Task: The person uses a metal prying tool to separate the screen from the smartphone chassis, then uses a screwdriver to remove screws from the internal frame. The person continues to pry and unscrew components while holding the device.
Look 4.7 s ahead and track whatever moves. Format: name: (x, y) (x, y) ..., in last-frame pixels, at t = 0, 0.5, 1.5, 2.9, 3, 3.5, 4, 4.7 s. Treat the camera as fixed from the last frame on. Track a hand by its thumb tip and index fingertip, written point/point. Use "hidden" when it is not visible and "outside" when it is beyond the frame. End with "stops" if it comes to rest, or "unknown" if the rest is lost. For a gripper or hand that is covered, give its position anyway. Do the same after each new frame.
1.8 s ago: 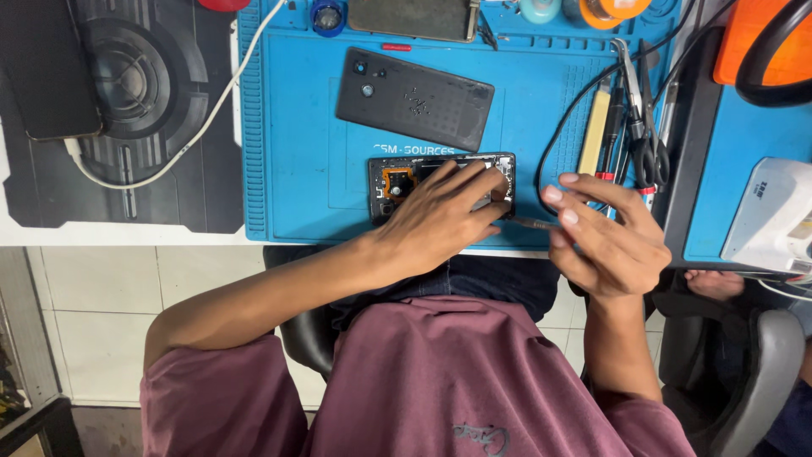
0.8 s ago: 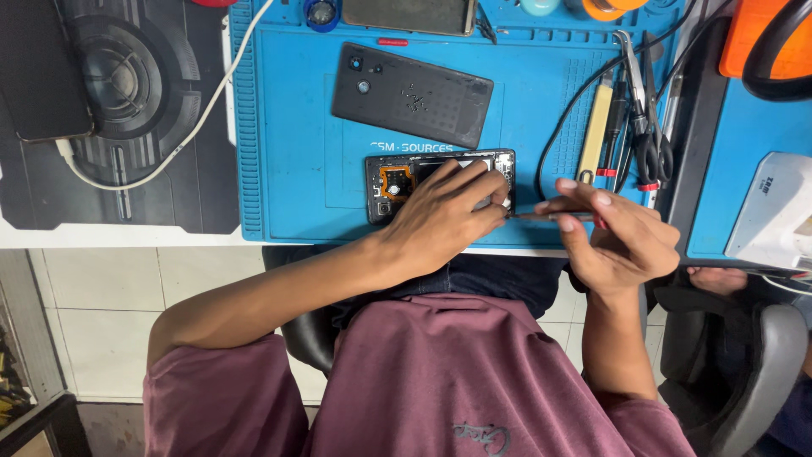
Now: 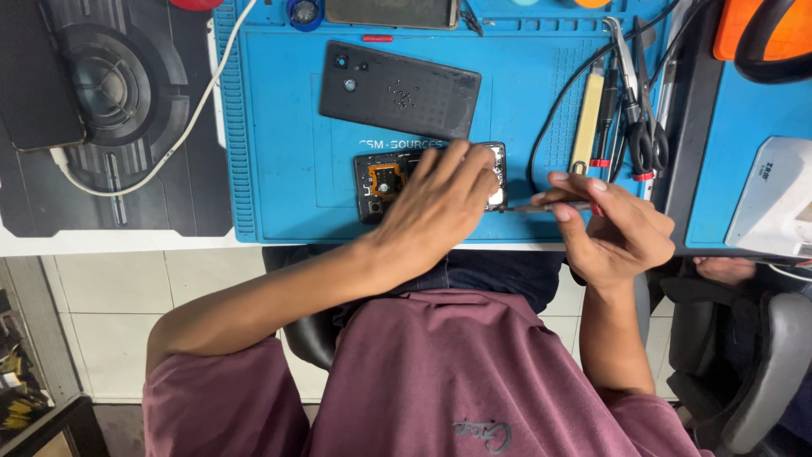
silver screwdriver with red cap: (552, 208) (546, 205) (532, 216) (590, 205) (589, 205) (579, 201) (578, 197) (583, 196)
left hand: (476, 201)/(485, 180) (467, 214)/(488, 202) (466, 212)/(486, 200) (484, 213)/(486, 190) (485, 211)/(486, 187) (489, 206)/(487, 184) (482, 213)/(488, 195) (487, 193)/(488, 173)
right hand: (560, 201)/(589, 172) (549, 198)/(577, 169) (520, 219)/(529, 193) (615, 199)/(655, 171) (614, 199)/(653, 171) (600, 187)/(634, 159) (601, 179)/(631, 151) (609, 177)/(638, 150)

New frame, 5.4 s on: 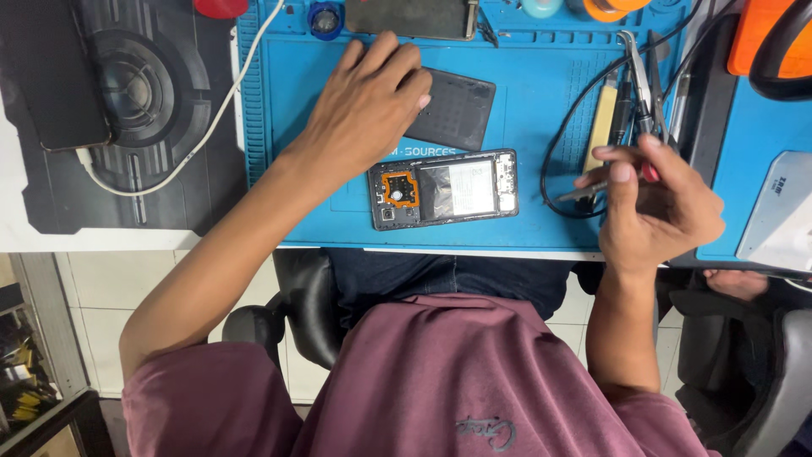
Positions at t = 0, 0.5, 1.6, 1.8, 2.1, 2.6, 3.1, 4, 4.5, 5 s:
opened smartphone chassis: (443, 189) (443, 189) (457, 187) (476, 173) (490, 220) (462, 207) (526, 227) (618, 230) (567, 217) (498, 217)
silver screwdriver with red cap: (601, 187) (574, 100) (551, 82) (555, 90) stops
left hand: (424, 102)/(415, 89) (395, 200)/(384, 129) (435, 246)/(370, 117) (465, 240)/(411, 104) (413, 167)/(517, 125) (377, 102)/(492, 87) (502, 152)/(586, 140) (607, 190)/(671, 147) (611, 249)/(624, 145) (540, 242)/(526, 157)
right hand: (623, 163)/(646, 135) (561, 92)/(586, 24) (516, 130)/(517, 87) (515, 168)/(515, 130) (509, 254)/(529, 209) (520, 243)/(567, 140) (707, 349)/(683, 320) unknown

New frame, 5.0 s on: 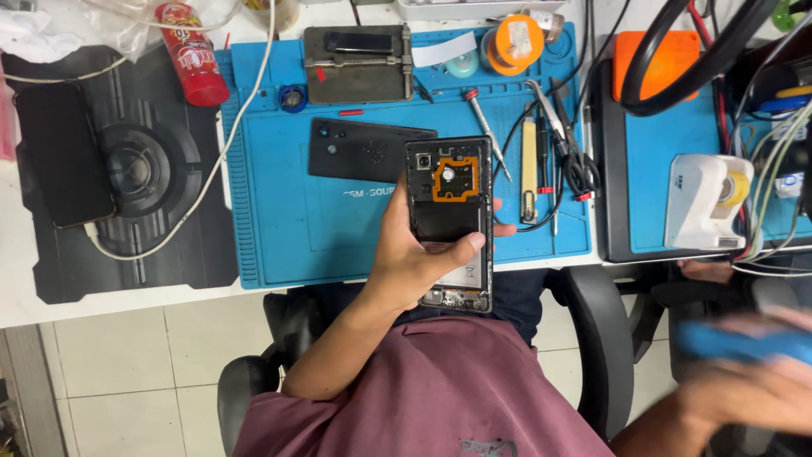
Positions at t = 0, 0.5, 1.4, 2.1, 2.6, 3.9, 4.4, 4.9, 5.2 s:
opened smartphone chassis: (450, 225) (362, 187) (354, 160) (359, 163) (377, 167) (390, 192) (392, 191) (397, 200) (397, 199)
blue needle-tip applicator bottle: hidden (485, 271) (477, 249) (475, 230) (479, 220) (483, 223) (489, 226) (495, 215) (500, 207)
left hand: (480, 235)/(458, 172) (399, 199)/(357, 134) (392, 174)/(357, 119) (396, 177)/(368, 120) (411, 180)/(384, 126) (418, 168)/(418, 164) (419, 166)/(420, 163) (426, 179)/(426, 173) (425, 179)/(425, 174)

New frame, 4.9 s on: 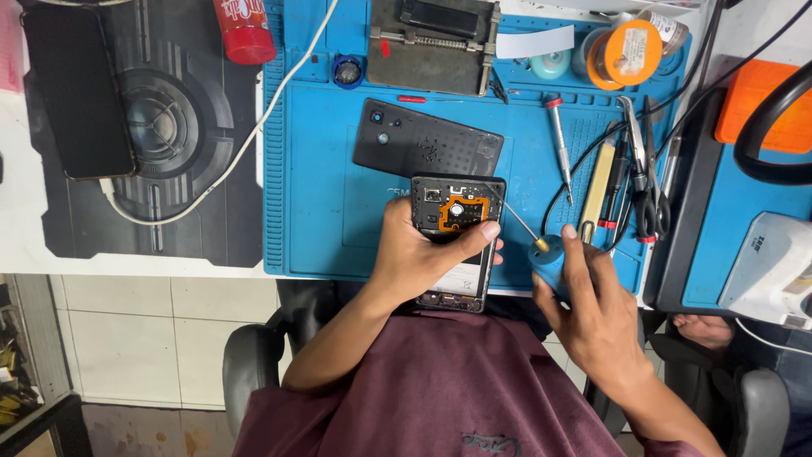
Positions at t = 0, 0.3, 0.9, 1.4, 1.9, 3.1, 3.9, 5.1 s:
opened smartphone chassis: (454, 244) (455, 243) (455, 251) (453, 254) (462, 253) (459, 248) (418, 275) (387, 285)
blue needle-tip applicator bottle: (552, 267) (559, 261) (575, 271) (579, 285) (552, 288) (529, 302) (576, 279) (588, 294)
left hand: (492, 229)/(492, 218) (492, 230)/(491, 221) (486, 242)/(479, 206) (485, 250)/(480, 219) (496, 236)/(486, 209) (497, 233)/(482, 216) (449, 290)/(455, 209) (427, 310)/(466, 242)
right hand: (540, 278)/(569, 228) (547, 273)/(575, 223) (560, 278)/(584, 233) (564, 283)/(591, 244) (533, 292)/(568, 248) (511, 305)/(547, 258) (559, 288)/(569, 242) (584, 311)/(579, 264)

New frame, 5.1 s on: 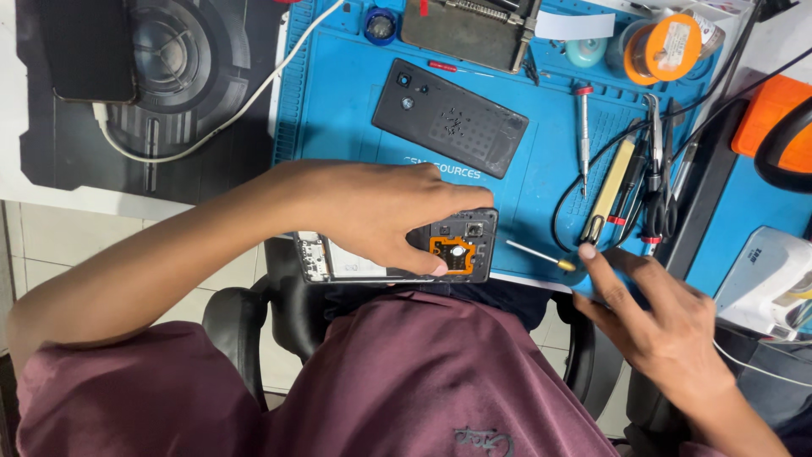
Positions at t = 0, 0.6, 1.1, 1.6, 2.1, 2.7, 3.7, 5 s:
opened smartphone chassis: (396, 246) (447, 265) (455, 254) (453, 251) (451, 257) (444, 242) (444, 254) (430, 260)
blue needle-tip applicator bottle: (590, 279) (571, 285) (553, 292) (560, 288) (555, 284) (565, 295) (554, 293) (559, 283)
left hand: (435, 275)/(480, 212) (487, 284)/(497, 210) (507, 250)/(493, 194) (504, 246)/(491, 187) (503, 251)/(487, 206) (493, 235)/(475, 190) (494, 249)/(476, 197) (485, 266)/(488, 208)
right hand: (582, 297)/(587, 248) (547, 289)/(591, 245) (530, 293)/(568, 252) (538, 290)/(576, 249) (536, 289)/(568, 247) (546, 293)/(583, 254) (532, 294)/(567, 256) (534, 285)/(571, 241)

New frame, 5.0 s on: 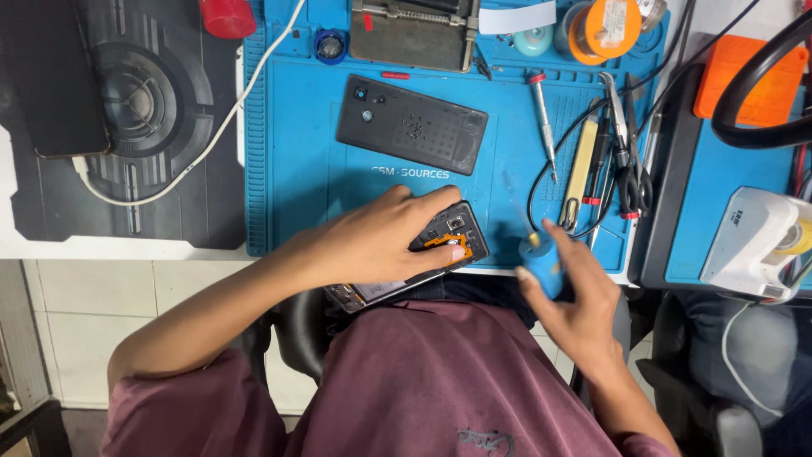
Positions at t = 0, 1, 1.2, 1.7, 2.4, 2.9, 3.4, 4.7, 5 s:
opened smartphone chassis: (409, 258) (398, 121) (392, 111) (389, 87) (431, 87) (428, 86) (450, 97) (456, 107) (460, 114)
blue needle-tip applicator bottle: (543, 265) (509, 251) (546, 248) (528, 249) (532, 247) (529, 254) (535, 244) (541, 239) (542, 235)
left hand: (461, 257)/(459, 200) (433, 161)/(372, 79) (427, 137)/(354, 59) (431, 120)/(317, 36) (446, 126)/(362, 15) (450, 128)/(360, 20) (459, 142)/(389, 29) (464, 158)/(403, 41) (461, 165)/(404, 47)
right hand: (520, 271)/(548, 221) (472, 244)/(516, 187) (518, 255)/(565, 187) (514, 256)/(543, 195) (517, 257)/(547, 195) (518, 261)/(547, 203) (521, 253)/(551, 192) (526, 246)/(557, 182) (528, 240)/(557, 179)

